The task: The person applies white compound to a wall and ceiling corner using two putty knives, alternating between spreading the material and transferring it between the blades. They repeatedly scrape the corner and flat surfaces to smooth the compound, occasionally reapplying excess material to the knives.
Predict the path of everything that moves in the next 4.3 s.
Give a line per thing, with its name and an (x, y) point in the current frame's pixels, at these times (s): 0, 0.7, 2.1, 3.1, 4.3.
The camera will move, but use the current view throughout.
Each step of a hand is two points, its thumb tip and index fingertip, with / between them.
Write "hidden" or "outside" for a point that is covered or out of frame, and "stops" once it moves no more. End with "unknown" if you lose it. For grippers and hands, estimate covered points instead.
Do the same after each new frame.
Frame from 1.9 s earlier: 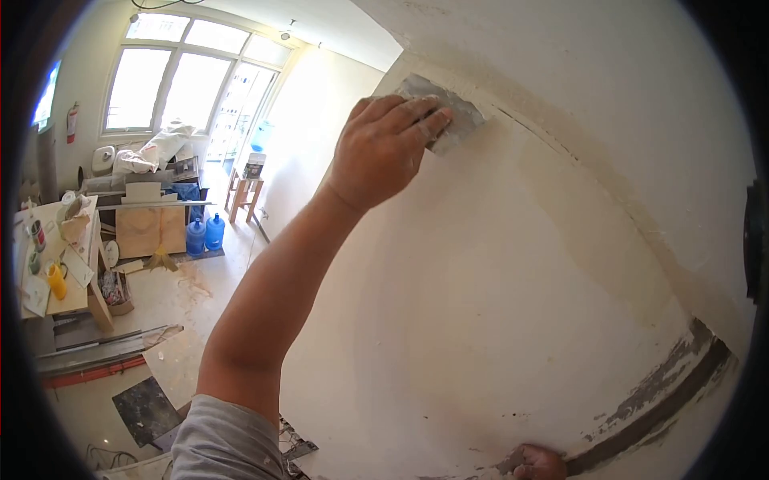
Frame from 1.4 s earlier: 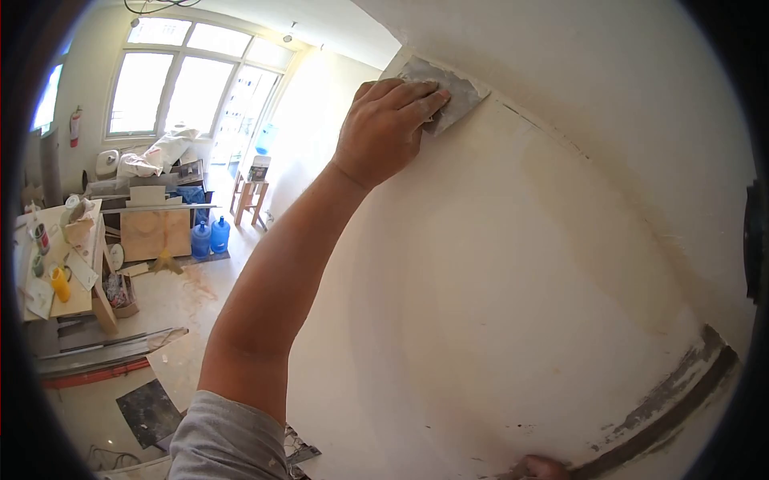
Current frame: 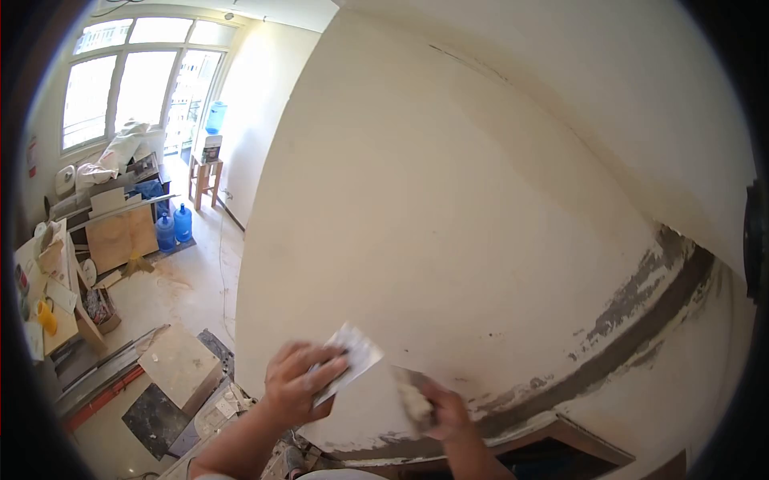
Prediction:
metal putty knife: (344, 362) (235, 417) (421, 59) (346, 30) (503, 311)
metal putty knife loaded with compound: (415, 400) (307, 406) (478, 411) stops
left hand: (335, 377)/(348, 358) (231, 429)/(237, 418) (409, 78)/(435, 62) (340, 56)/(339, 36) (466, 340)/(498, 306)
right hand: (430, 383)/(408, 385) (317, 390)/(300, 393) (488, 396)/(472, 386) stops

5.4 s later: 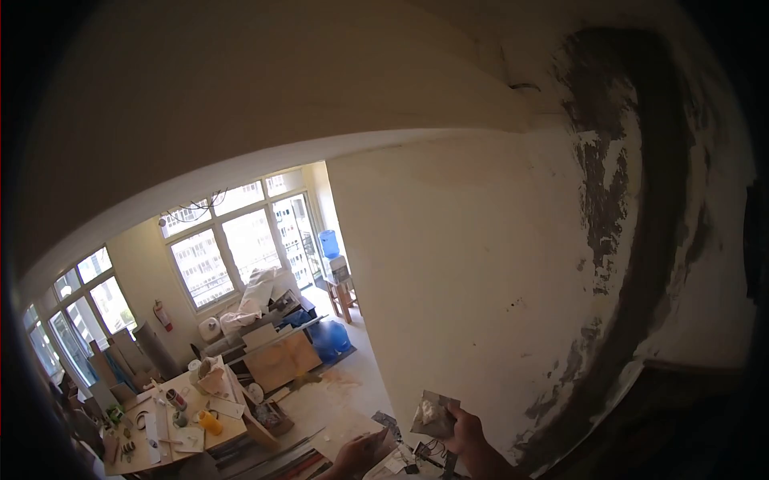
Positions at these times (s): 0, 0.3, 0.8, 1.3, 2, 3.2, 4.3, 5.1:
metal putty knife: (380, 449) (368, 451) (381, 450) (367, 401) (384, 303) (469, 122) (485, 124) (393, 389)
metal putty knife loaded with compound: (435, 415) (449, 437) (448, 443) (450, 385) (438, 368) (437, 378) (439, 375) (427, 372)
left hand: (377, 448)/(377, 437) (365, 454)/(370, 452) (370, 448)/(374, 447) (364, 399)/(364, 395) (383, 311)/(382, 308) (460, 132)/(463, 128) (471, 134)/(484, 128) (385, 375)/(384, 379)
right hand: (446, 407)/(438, 407) (462, 426)/(456, 427) (459, 436)/(455, 435) (464, 379)/(457, 378) (447, 362)/(442, 363) (443, 370)/(437, 373) (445, 368)/(439, 369) (438, 360)/(426, 363)

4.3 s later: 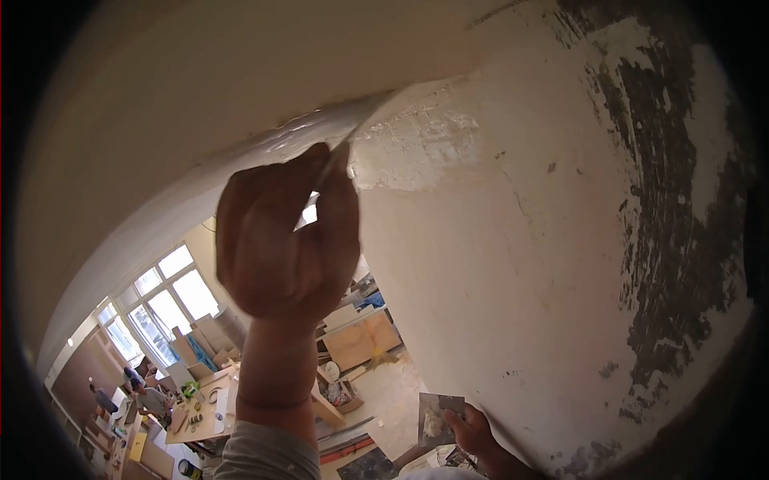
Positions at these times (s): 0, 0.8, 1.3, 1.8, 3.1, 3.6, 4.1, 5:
metal putty knife: (351, 127) (391, 421) (389, 413) (338, 260) (288, 191) (318, 174) (332, 151) (342, 162)
metal putty knife loaded with compound: (440, 419) (425, 414) (429, 410) (424, 411) (433, 413) stops
left hand: (330, 159)/(320, 151) (384, 406)/(386, 408) (387, 414)/(382, 406) (325, 278)/(321, 272) (272, 213)/(275, 199) (302, 195)/(311, 173) (296, 177)/(315, 144) (302, 200)/(308, 158)
right hand: (447, 414)/(444, 410) (439, 404)/(429, 403) (437, 406)/(435, 402) (434, 402)/(435, 401) (441, 406)/(439, 402) stops

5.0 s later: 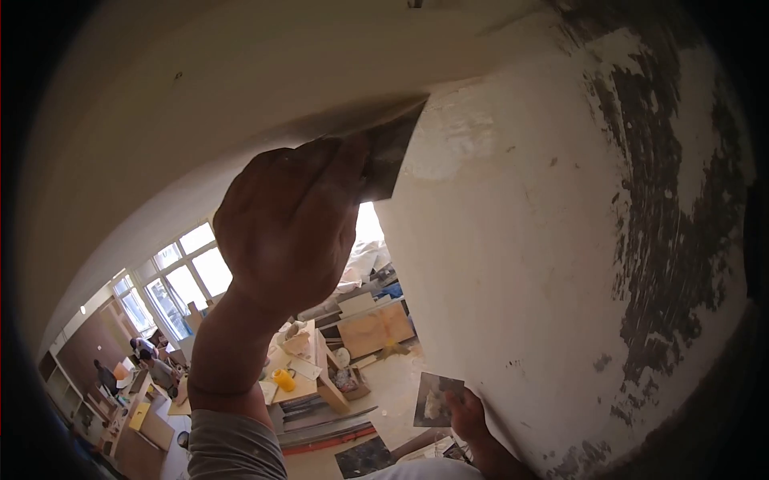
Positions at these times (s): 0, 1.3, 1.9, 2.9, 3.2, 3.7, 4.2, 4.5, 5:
metal putty knife: (382, 149) (353, 439) (377, 464) (347, 474) outside outside outside outside outside
metal putty knife loaded with compound: (439, 401) (404, 446) (404, 469) (397, 448) (355, 444) (327, 457) (324, 462) (325, 462) (336, 449)
left hand: (343, 180)/(354, 142) (350, 428)/(356, 431) (371, 459)/(373, 464) (339, 468)/(343, 475) outside outside outside outside outside
right hand: (448, 394)/(444, 389) (416, 440)/(413, 438) (415, 457)/(415, 462) (400, 439)/(402, 441) (349, 432)/(349, 438) (319, 447)/(323, 455) (316, 452)/(320, 459) (315, 452)/(318, 459) (334, 440)/(334, 446)

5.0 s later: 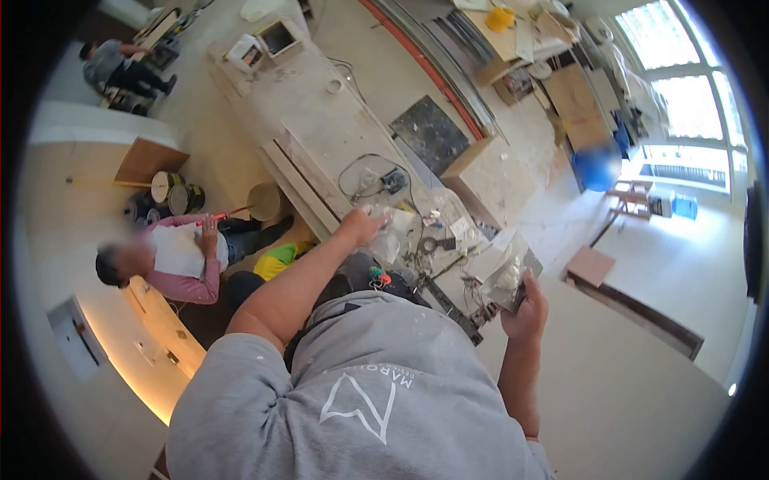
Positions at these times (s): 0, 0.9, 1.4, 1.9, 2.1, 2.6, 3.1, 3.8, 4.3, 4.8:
metal putty knife: (389, 233) (402, 199) (385, 202) (412, 201) (424, 205) (506, 259) (555, 269) (597, 273) (632, 308) (663, 354)
metal putty knife loaded with compound: (511, 272) (505, 260) (507, 253) (572, 320) (585, 368) (595, 375) (570, 358) (590, 337) (615, 364) (632, 426)
left hand: (389, 218)/(373, 218) (400, 190)/(383, 185) (386, 190)/(367, 187) (414, 188)/(398, 181) (431, 192)/(414, 187) (514, 248)/(506, 246) (560, 267)/(559, 265) (598, 266)/(595, 272) (639, 304)/(635, 309) (665, 352)/(663, 348)
right hand: (529, 274)/(515, 264) (523, 258)/(506, 249) (526, 246)/(510, 239) (585, 325)/(579, 312) (597, 371)/(595, 356) (607, 380)/(604, 367) (580, 361)/(574, 352) (597, 344)/(592, 335) (619, 376)/(612, 369) (629, 435)/(627, 436)

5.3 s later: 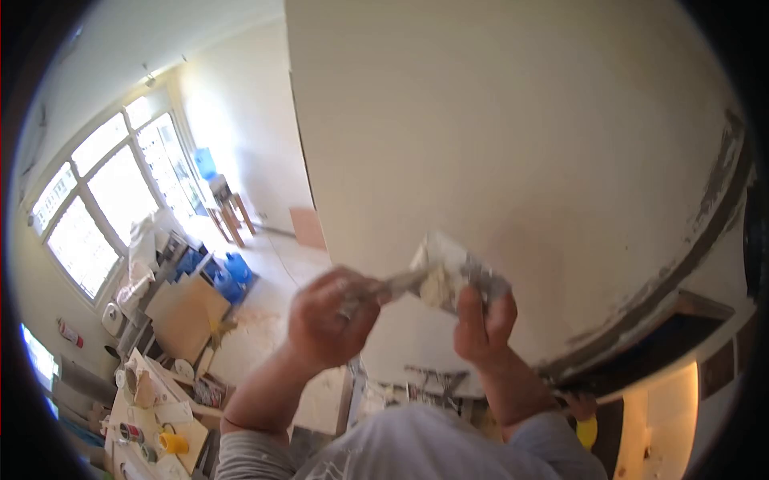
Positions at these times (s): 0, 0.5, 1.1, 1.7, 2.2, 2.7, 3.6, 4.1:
metal putty knife: (387, 289) outside outside outside (225, 63) (374, 344) (393, 296) (396, 329)
metal putty knife loaded with compound: (454, 276) (447, 331) (457, 344) (462, 353) (463, 357) (423, 334) (449, 317) (449, 338)
left hand: (375, 296)/(377, 286) (232, 25)/(240, 6) outside outside (200, 86)/(196, 83) (372, 332)/(370, 327) (385, 300)/(375, 294) (392, 316)/(393, 310)
right hand: (461, 289)/(469, 272) (462, 326)/(455, 318) (468, 339)/(468, 329) (473, 344)/(467, 333) (473, 344)/(463, 338) (438, 321)/(429, 317) (467, 313)/(458, 304) (469, 324)/(451, 321)

